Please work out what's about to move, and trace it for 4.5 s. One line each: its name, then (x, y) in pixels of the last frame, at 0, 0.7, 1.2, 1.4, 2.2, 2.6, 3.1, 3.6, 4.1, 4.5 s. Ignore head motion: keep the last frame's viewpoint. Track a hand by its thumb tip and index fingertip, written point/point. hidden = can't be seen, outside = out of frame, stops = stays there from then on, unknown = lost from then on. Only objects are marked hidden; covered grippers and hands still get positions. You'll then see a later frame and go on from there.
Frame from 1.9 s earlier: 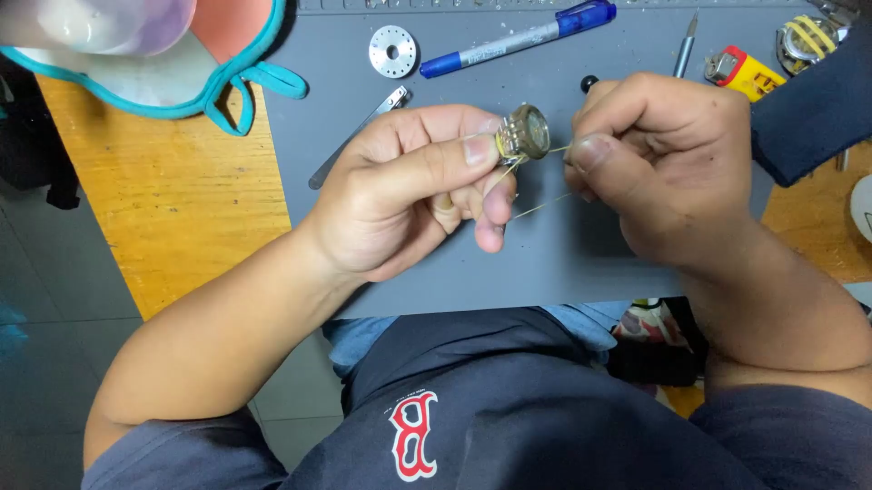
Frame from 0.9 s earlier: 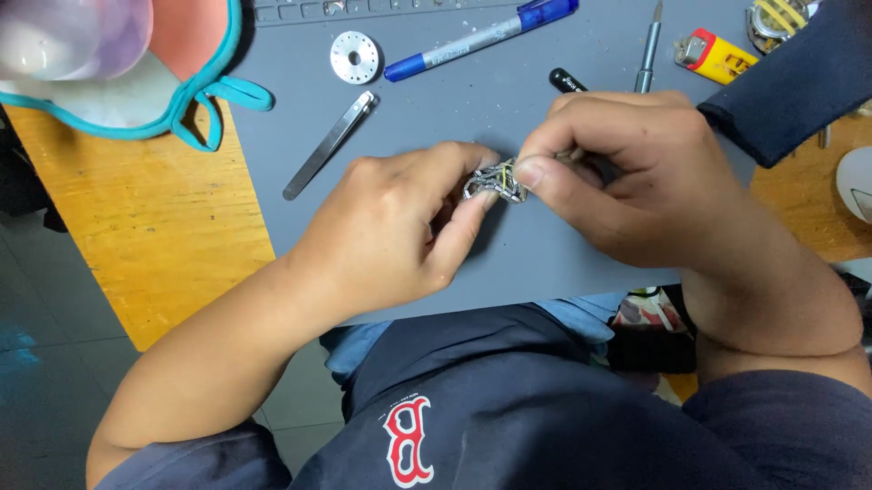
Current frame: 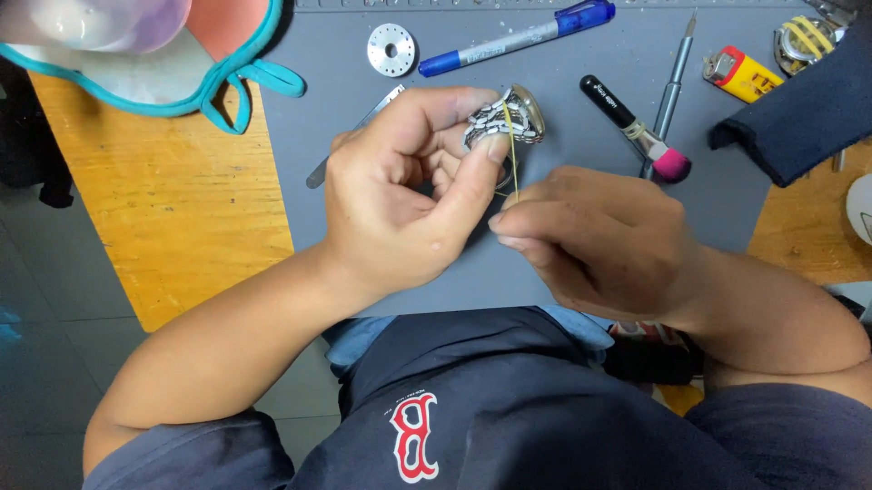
metal bracelet wristwatch: (507, 120) (522, 123) (551, 207) (553, 231) (525, 146) (518, 144) (542, 147) (538, 158) (537, 176) (554, 227)
pale yellow rubber band: (514, 161) (517, 156) (554, 195) (564, 216) (549, 150) (525, 161) (531, 164) (520, 170) (534, 207) (564, 212)
left hand: (494, 141)/(493, 108) (487, 135)/(521, 130) (517, 207)/(549, 207) (536, 239)/(552, 230) (513, 163)/(516, 132) (505, 164)/(508, 132) (519, 166)/(536, 163) (501, 157)/(533, 161) (500, 169)/(545, 189) (534, 218)/(563, 217)
right hand: (521, 240)/(501, 226) (569, 158)/(564, 163) (593, 150)/(643, 99) (589, 169)/(633, 120) (601, 157)/(643, 166) (547, 205)/(539, 220) (544, 200)/(540, 206) (554, 192)/(543, 206) (593, 173)/(618, 144) (594, 149)/(610, 100)

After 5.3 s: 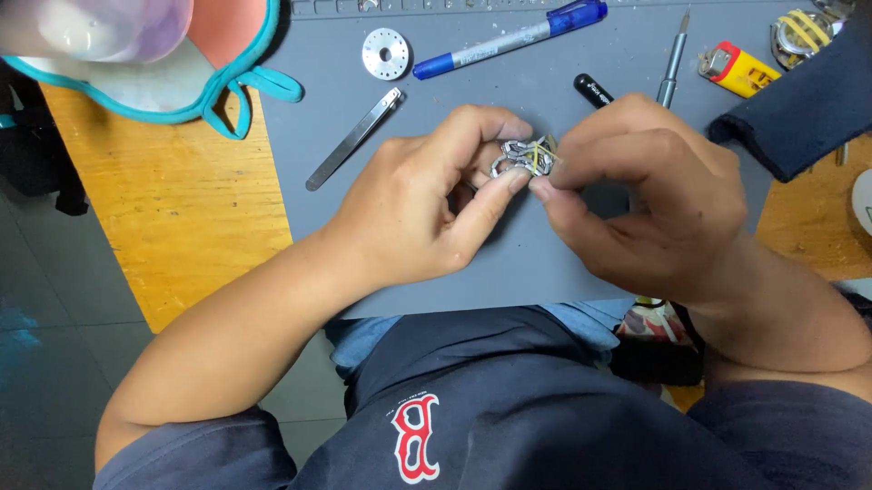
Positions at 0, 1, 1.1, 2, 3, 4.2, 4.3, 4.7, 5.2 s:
metal bracelet wristwatch: (526, 158) (510, 136) (512, 138) (527, 167) (519, 161) (491, 101) (498, 112) (498, 108) (489, 90)
pale yellow rubber band: (535, 157) (503, 149) (503, 151) (530, 198) (533, 160) (493, 138) (486, 155) (499, 150) (466, 94)
left hand: (515, 179)/(519, 138) (494, 146)/(499, 142) (490, 148)/(505, 144) (489, 172)/(532, 181) (502, 174)/(517, 155) (464, 115)/(485, 101) (470, 123)/(495, 118) (466, 124)/(502, 124) (452, 102)/(489, 93)
right hand: (537, 183)/(564, 171) (550, 201)/(510, 210) (536, 219)/(520, 199) (602, 161)/(617, 118) (569, 191)/(608, 141) (504, 237)/(496, 235) (499, 281)/(473, 283) (512, 239)/(489, 244) (613, 129)/(673, 63)

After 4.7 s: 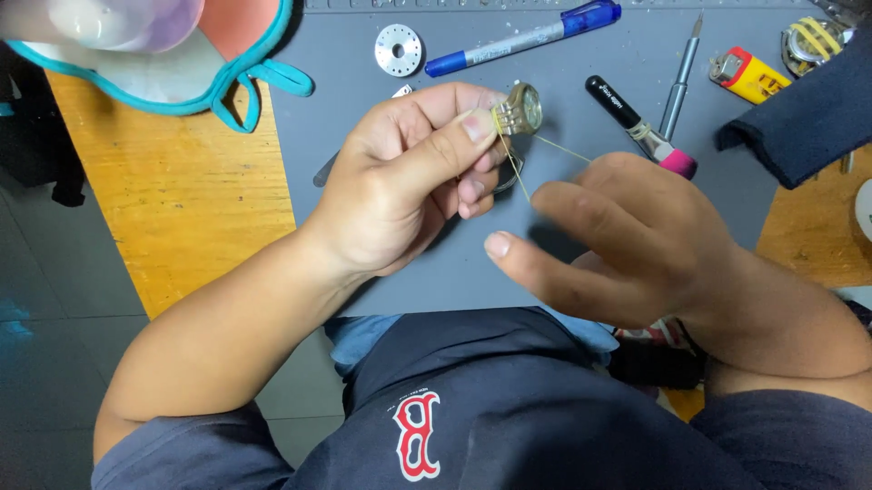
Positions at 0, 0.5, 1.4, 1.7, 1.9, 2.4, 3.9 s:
metal bracelet wristwatch: (516, 110) (510, 92) (529, 127) (533, 157) (536, 162) (554, 186) (547, 175)
pale yellow rubber band: (516, 152) (487, 96) (537, 106) (551, 152) (548, 158) (570, 151) (585, 126)
left hand: (485, 126)/(519, 127) (474, 104)/(509, 95) (514, 134)/(524, 117) (531, 168)/(534, 143) (532, 173)/(530, 144) (532, 186)/(550, 159) (528, 179)/(542, 151)
right hand: (526, 241)/(503, 246) (631, 134)/(695, 70) (605, 81)/(598, 28) (549, 160)/(553, 99) (554, 139)/(554, 132) (614, 68)/(617, 88) (661, 89)/(631, 102)

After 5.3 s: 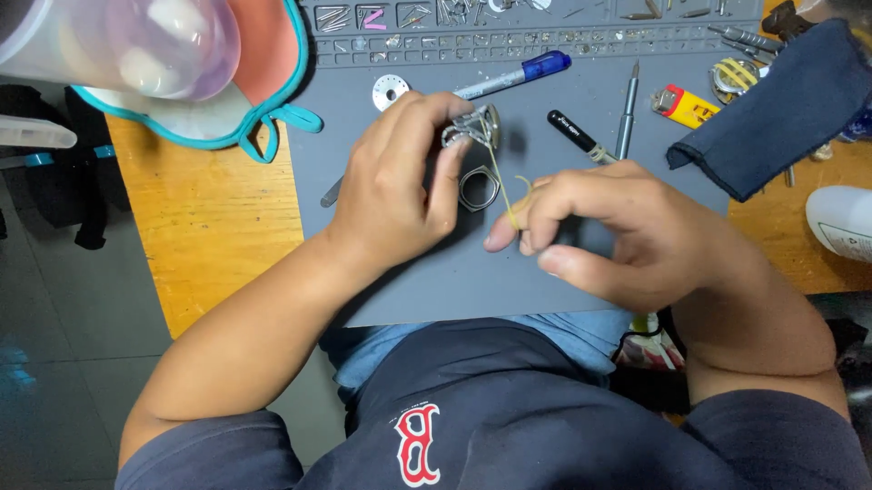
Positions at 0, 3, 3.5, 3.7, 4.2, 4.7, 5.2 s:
metal bracelet wristwatch: (474, 128) (493, 202) (493, 195) (486, 183) (473, 174) (464, 168) (479, 172)
pale yellow rubber band: (504, 195) (385, 97) stops
amber yellow rubber band: hidden hidden hidden hidden outside (487, 101) (535, 166)
left hand: (455, 139)/(462, 121) (482, 210)/(490, 189) (482, 204)/(491, 179) (477, 194)/(482, 177) (465, 186)/(471, 169) (455, 179)/(466, 155) (462, 183)/(483, 160)

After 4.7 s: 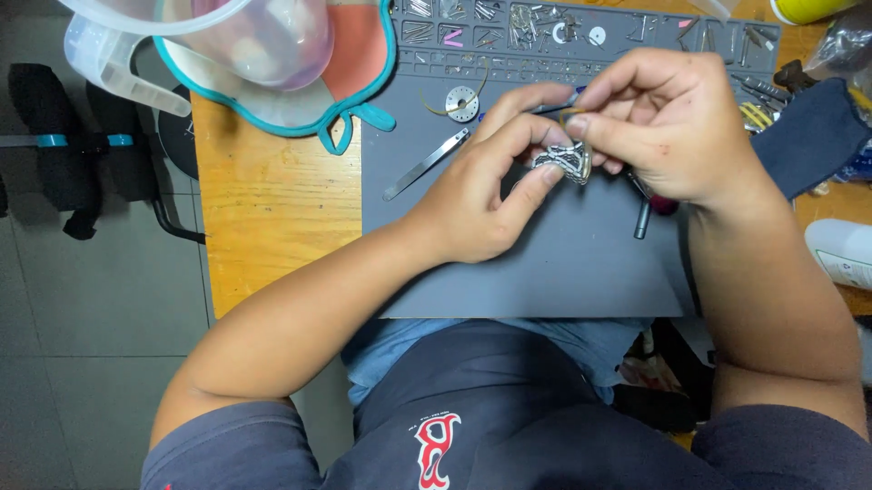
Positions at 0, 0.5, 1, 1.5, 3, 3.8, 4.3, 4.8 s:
metal bracelet wristwatch: (564, 162) (579, 166) (597, 195) (591, 184) (571, 167) (598, 170) (570, 157) (571, 161)
amber yellow rubber band: (572, 112) (626, 165) (629, 155) (600, 199) (573, 197) (592, 171) (560, 170) (560, 166)
left hand: (557, 170)/(566, 152) (568, 172)/(578, 158) (593, 197)/(599, 180) (583, 189)/(581, 168) (562, 176)/(562, 151) (587, 197)/(593, 159) (564, 172)/(559, 151) (560, 169)/(568, 159)
right hand: (567, 122)/(582, 108) (668, 179)/(645, 189) (738, 205)/(628, 175) (612, 298)/(583, 227) (588, 204)/(556, 228) (603, 183)/(603, 145) (566, 192)/(564, 157) (571, 173)/(570, 182)

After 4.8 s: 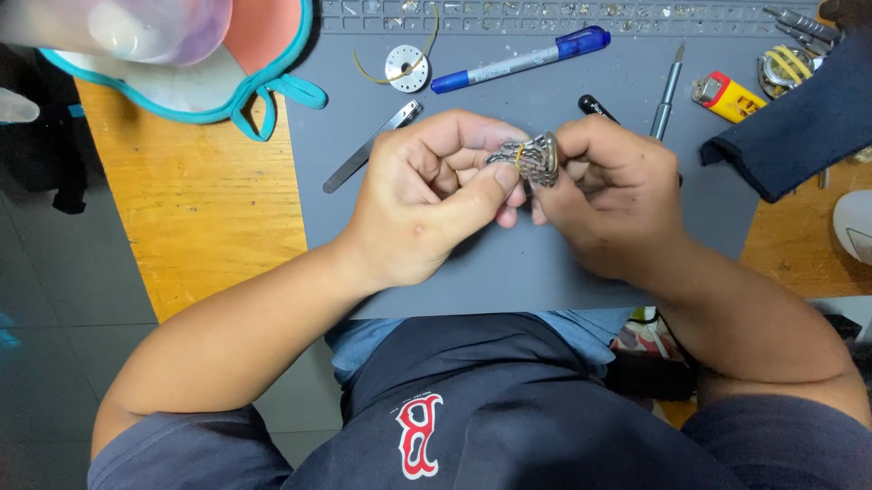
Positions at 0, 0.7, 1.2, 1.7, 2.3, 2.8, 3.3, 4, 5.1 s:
metal bracelet wristwatch: (529, 158) (526, 143) (511, 121) (511, 106) (527, 131) (540, 157) (554, 216) (537, 157) (547, 153)
amber yellow rubber band: (519, 161) (516, 178) (499, 176) (510, 143) (551, 164) (569, 164) (584, 188) (540, 182) (533, 159)
left hand: (513, 171)/(526, 154) (510, 162)/(514, 129) (490, 143)/(501, 108) (484, 119)/(504, 104) (491, 138)/(538, 129) (507, 158)/(548, 162) (531, 205)/(559, 204) (513, 163)/(529, 132) (525, 159)/(543, 141)
right hand: (536, 165)/(535, 177) (517, 229)/(513, 228) (504, 239)/(498, 244) (545, 152)/(530, 144) (605, 140)/(630, 174) (612, 113)/(642, 158) (624, 128)/(661, 173) (558, 228)/(541, 224) (550, 187)/(546, 189)

